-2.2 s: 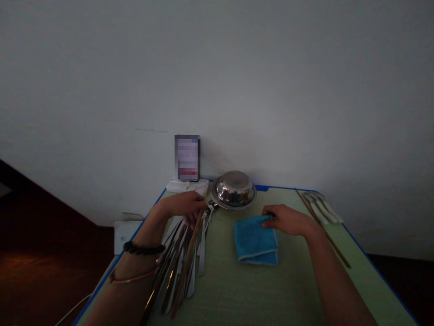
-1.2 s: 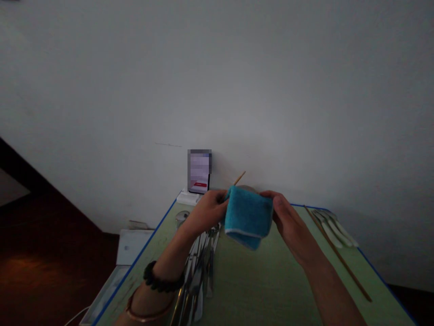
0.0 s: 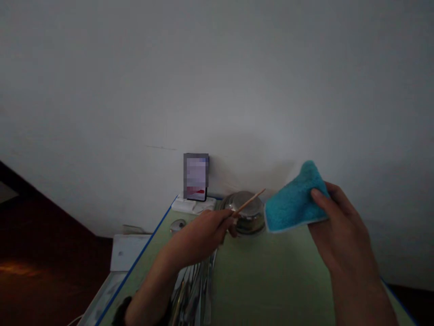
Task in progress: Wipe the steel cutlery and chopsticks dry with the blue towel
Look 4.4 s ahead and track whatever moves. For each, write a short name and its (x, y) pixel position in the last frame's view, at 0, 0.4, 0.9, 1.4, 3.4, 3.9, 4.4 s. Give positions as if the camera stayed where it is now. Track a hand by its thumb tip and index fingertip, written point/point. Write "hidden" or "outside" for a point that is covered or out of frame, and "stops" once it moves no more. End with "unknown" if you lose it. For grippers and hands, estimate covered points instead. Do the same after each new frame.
blue towel: (298, 201) (257, 253) (305, 255) (328, 210) (288, 220) (306, 228) hidden
wooden chopstick: (224, 222) (210, 234) (246, 227) (258, 221) (276, 230) (279, 235) (282, 242)
left hand: (237, 219)/(240, 232) (239, 234)/(239, 240) (214, 228)/(217, 229) (216, 231)/(214, 239) (264, 245)/(270, 255) (269, 251)/(273, 252) (278, 254)/(278, 258)
right hand: (315, 192)/(314, 187) (249, 238)/(242, 223) (290, 234)/(280, 223) (365, 196)/(359, 189) (288, 205)/(289, 214) (314, 204)/(306, 214) unknown

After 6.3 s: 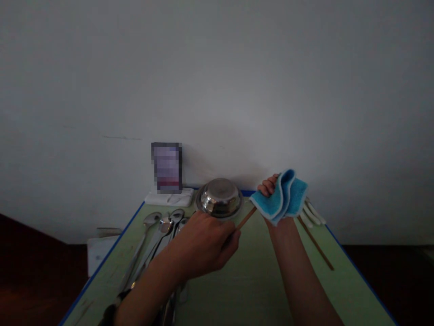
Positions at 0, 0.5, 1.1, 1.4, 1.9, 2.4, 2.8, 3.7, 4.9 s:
blue towel: (281, 198) (289, 195) (286, 198) (285, 199) (284, 197) (285, 199) (296, 192) hidden (239, 191)
wooden chopstick: (244, 220) (246, 221) (242, 215) (242, 215) (243, 216) (243, 216) (245, 214) (218, 217) (237, 199)
left hand: (237, 234)/(226, 244) (232, 237)/(219, 250) (223, 233)/(212, 245) (224, 232)/(213, 245) (227, 233)/(216, 245) (227, 232)/(214, 245) (222, 236)/(214, 246) (199, 236)/(190, 250) (197, 240)/(195, 241)
right hand: (288, 173)/(278, 184) (293, 174)/(287, 186) (289, 173)/(284, 180) (286, 172)/(283, 179) (287, 171)/(284, 184) (289, 172)/(285, 183) (299, 173)/(295, 186) unknown

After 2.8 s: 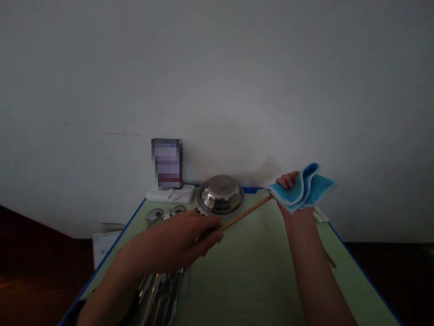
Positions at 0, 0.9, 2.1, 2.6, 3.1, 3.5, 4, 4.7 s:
blue towel: (302, 189) hidden (241, 188) (218, 218) (214, 225) (212, 226) (206, 227) (209, 238)
wooden chopstick: (247, 213) (219, 215) (238, 197) (231, 206) (232, 231) (235, 223) (227, 231) (234, 228)
left hand: (223, 236)/(214, 247) (199, 235)/(189, 250) (196, 240)/(195, 240) (203, 201)/(205, 201) (198, 208)/(198, 210) (196, 220)/(202, 215) (180, 219)/(183, 214) (200, 201)/(201, 197)

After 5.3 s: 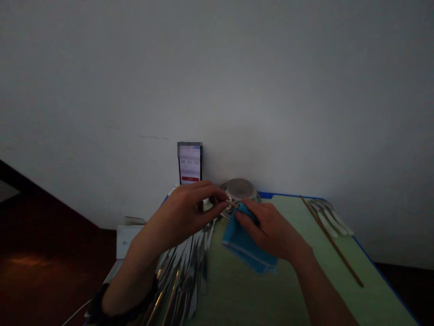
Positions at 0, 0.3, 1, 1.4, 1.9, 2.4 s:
blue towel: (247, 241) (247, 240) (248, 241) (253, 246) (258, 250) (262, 254)
left hand: (225, 206)/(227, 202) (228, 203)/(229, 197) (231, 201)/(234, 191) (232, 201)/(235, 192) (231, 202)/(238, 193) (233, 202)/(238, 197)
right hand: (237, 216)/(236, 215) (238, 212)/(239, 215) (240, 208)/(240, 213) (241, 207)/(236, 216) (244, 208)/(231, 206) (246, 210)/(235, 211)

